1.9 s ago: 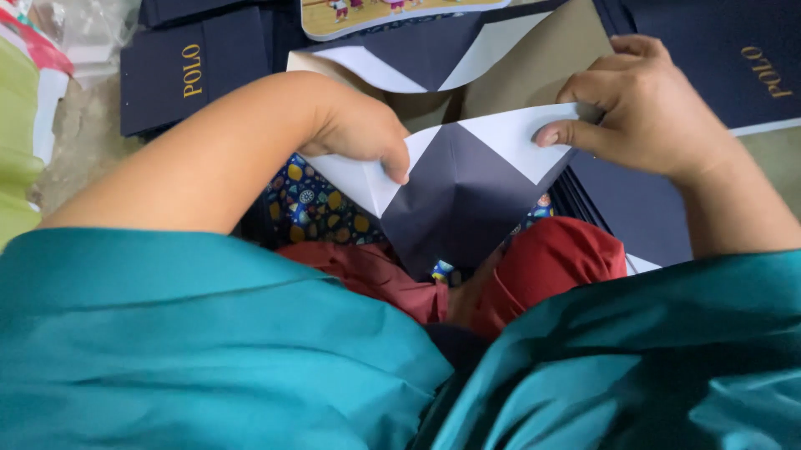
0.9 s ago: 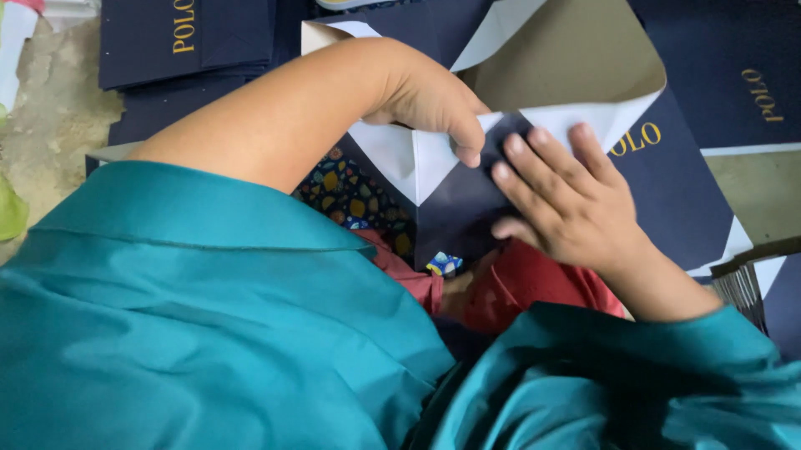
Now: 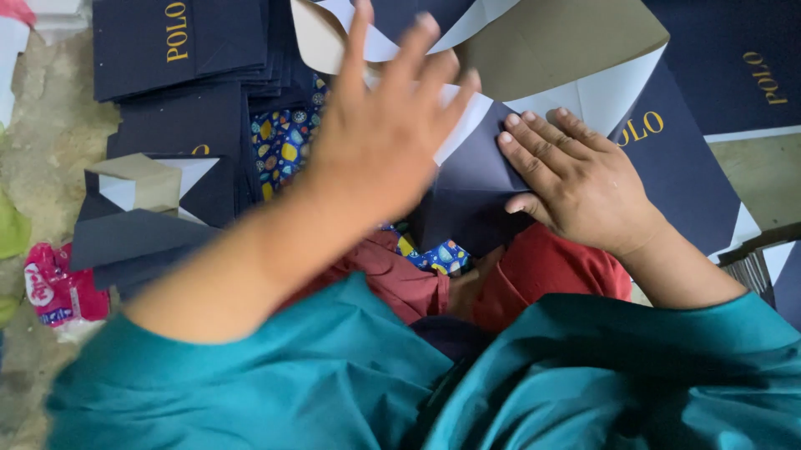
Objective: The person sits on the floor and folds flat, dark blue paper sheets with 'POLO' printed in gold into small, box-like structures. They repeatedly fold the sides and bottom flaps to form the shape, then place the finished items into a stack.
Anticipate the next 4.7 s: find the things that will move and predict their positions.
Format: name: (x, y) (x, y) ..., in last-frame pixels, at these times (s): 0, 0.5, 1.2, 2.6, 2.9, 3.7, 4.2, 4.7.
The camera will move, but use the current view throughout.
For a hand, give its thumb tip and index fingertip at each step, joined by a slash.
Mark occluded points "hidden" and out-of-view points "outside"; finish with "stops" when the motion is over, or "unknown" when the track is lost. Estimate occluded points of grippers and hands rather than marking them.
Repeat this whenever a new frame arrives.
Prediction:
dark blue POLO paper bag: (482, 112) (474, 110) (486, 116) (441, 115) (435, 108) (429, 104) (442, 117) (432, 114)
left hand: (435, 159)/(478, 74) (469, 211)/(472, 143) (464, 211)/(468, 169) (425, 181)/(423, 140) (438, 175)/(410, 166) (461, 156)/(462, 188) (452, 155)/(432, 162) (457, 160)/(439, 167)
right hand: (505, 208)/(502, 137) (552, 211)/(558, 138) (551, 194)/(545, 182) (494, 194)/(489, 171) (500, 180)/(488, 182) (489, 189)/(487, 199) (487, 205)/(492, 205) (536, 79)/(551, 44)

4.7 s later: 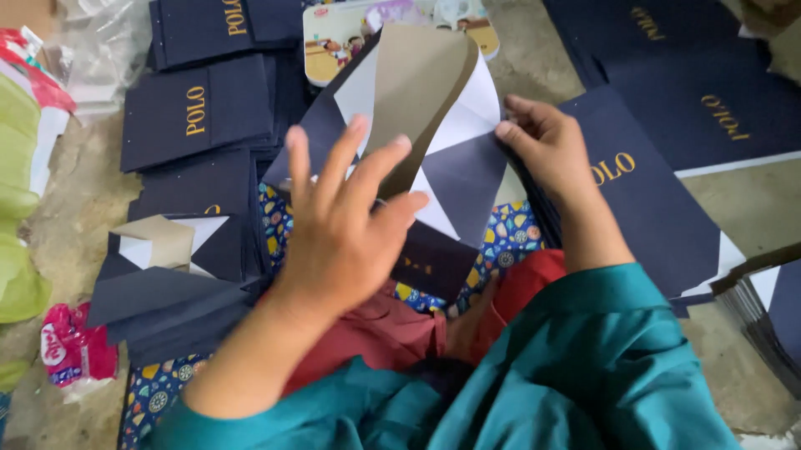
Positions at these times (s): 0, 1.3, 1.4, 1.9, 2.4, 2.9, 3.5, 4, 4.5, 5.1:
dark blue POLO paper bag: (413, 162) (357, 143) (366, 149) (391, 150) (423, 158) (431, 153) (436, 156) (466, 162) (485, 167) (443, 161)
left hand: (424, 200)/(409, 207) (409, 225)/(393, 204) (402, 230)/(392, 208) (385, 209)/(384, 187) (422, 193)/(416, 170) (440, 193)/(430, 176) (452, 199)/(453, 194) (452, 204)/(454, 207) (411, 182)/(415, 184) (356, 184)/(352, 155)
right hand: (499, 128)/(509, 98) (445, 199)/(459, 161) (457, 177)/(462, 145) (466, 140)/(449, 141) (458, 171)/(446, 135) (475, 161)/(480, 160) (507, 153)/(514, 147) (557, 124)/(553, 135) unknown

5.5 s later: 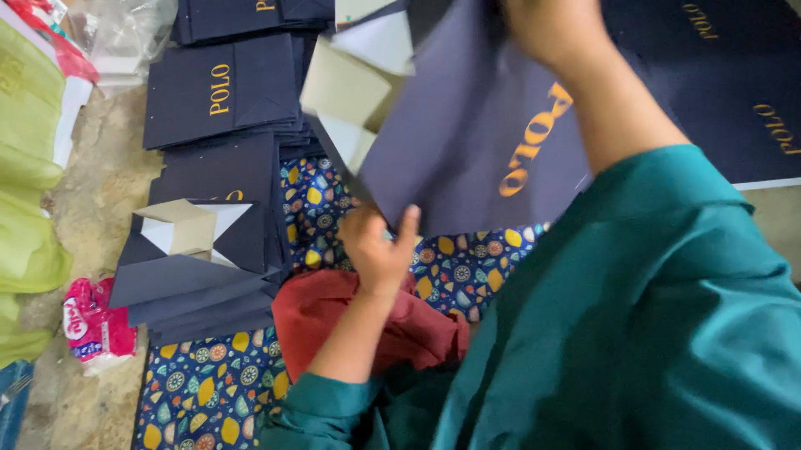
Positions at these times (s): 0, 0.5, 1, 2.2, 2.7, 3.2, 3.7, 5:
dark blue POLO paper bag: (463, 131) (471, 146) (476, 194) (456, 190) (452, 193) (449, 197) (458, 189) (452, 196)
left hand: (414, 207)/(400, 204) (465, 262)/(463, 257) (510, 334)/(512, 334) (410, 216)/(398, 211) (401, 210)/(387, 214) (400, 214)/(390, 218) (409, 255)/(386, 195) (407, 262)/(414, 223)

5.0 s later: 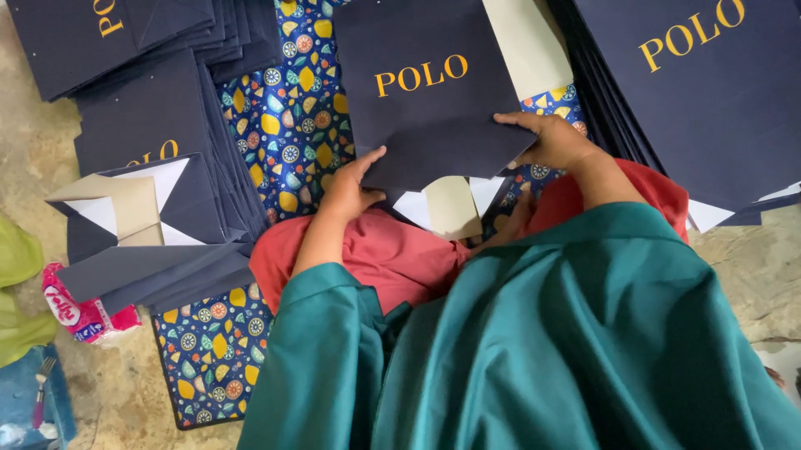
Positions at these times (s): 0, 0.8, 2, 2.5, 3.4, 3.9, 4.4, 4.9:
dark blue POLO paper bag: (428, 106) (430, 105) (435, 111) (432, 108) (436, 116) (434, 117) (439, 114) (443, 115)
left hand: (387, 196)/(387, 148) (383, 195)/(365, 131) (390, 186)/(385, 152) (379, 183)/(380, 152) (386, 160)/(385, 153) (393, 163)/(382, 162) (394, 173)/(402, 170) (381, 188)/(408, 161)
right hand: (513, 170)/(496, 118) (515, 169)/(498, 115) (513, 154)/(504, 121) (506, 162)/(499, 127) (515, 131)/(519, 111) (514, 138)/(520, 126) (516, 154)/(501, 133) (521, 156)/(509, 130)

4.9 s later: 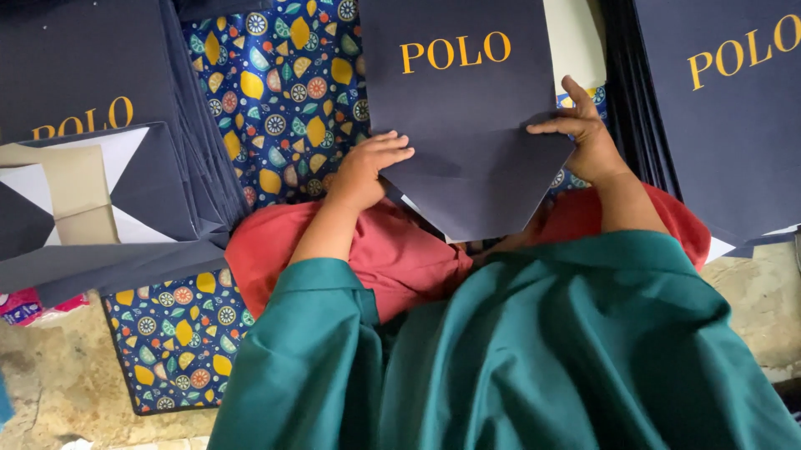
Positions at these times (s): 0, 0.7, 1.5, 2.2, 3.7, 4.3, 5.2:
dark blue POLO paper bag: (461, 100) (459, 107) (450, 104) (456, 91) (437, 78) (452, 69) (458, 54)
left hand: (379, 175)/(413, 150) (395, 127)/(389, 138) (394, 138)/(368, 131) (398, 137)/(389, 106) (375, 131)/(368, 121) (552, 129)/(582, 117) (492, 83)/(503, 86)
right hand: (538, 157)/(532, 129) (527, 121)/(542, 115) (516, 147)/(525, 113) (527, 131)/(543, 75) (517, 131)/(527, 121) (507, 125)/(509, 120) (506, 138)/(509, 123)

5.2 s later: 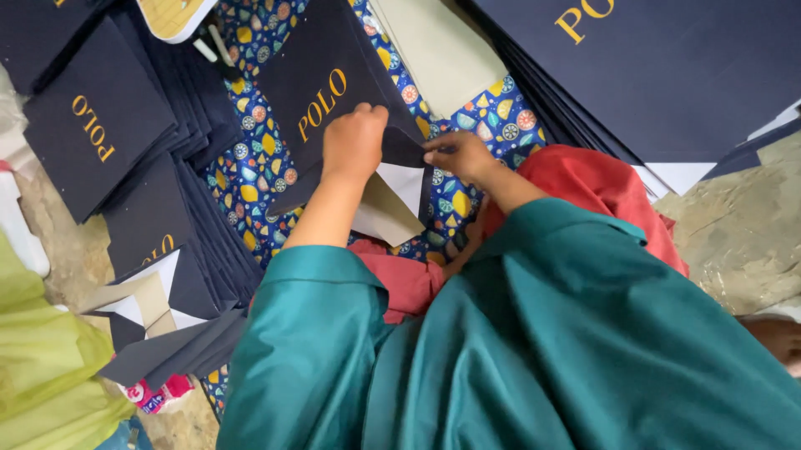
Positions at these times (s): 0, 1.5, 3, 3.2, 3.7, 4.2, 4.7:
dark blue POLO paper bag: (340, 119) (322, 145) (311, 182) (316, 173) (355, 134) (364, 137) (364, 132)
left hand: (366, 128)/(376, 127) (352, 140)/(359, 145) (302, 203)/(298, 207) (311, 196)/(315, 199) (419, 124)/(427, 125) (439, 125)/(444, 130) (438, 114)/(438, 122)
right hand: (421, 158)/(424, 144) (406, 178)/(414, 173) (367, 216)/(373, 189) (386, 200)/(388, 189) (439, 179)/(438, 187) (426, 191)/(445, 155) (414, 205)/(432, 172)

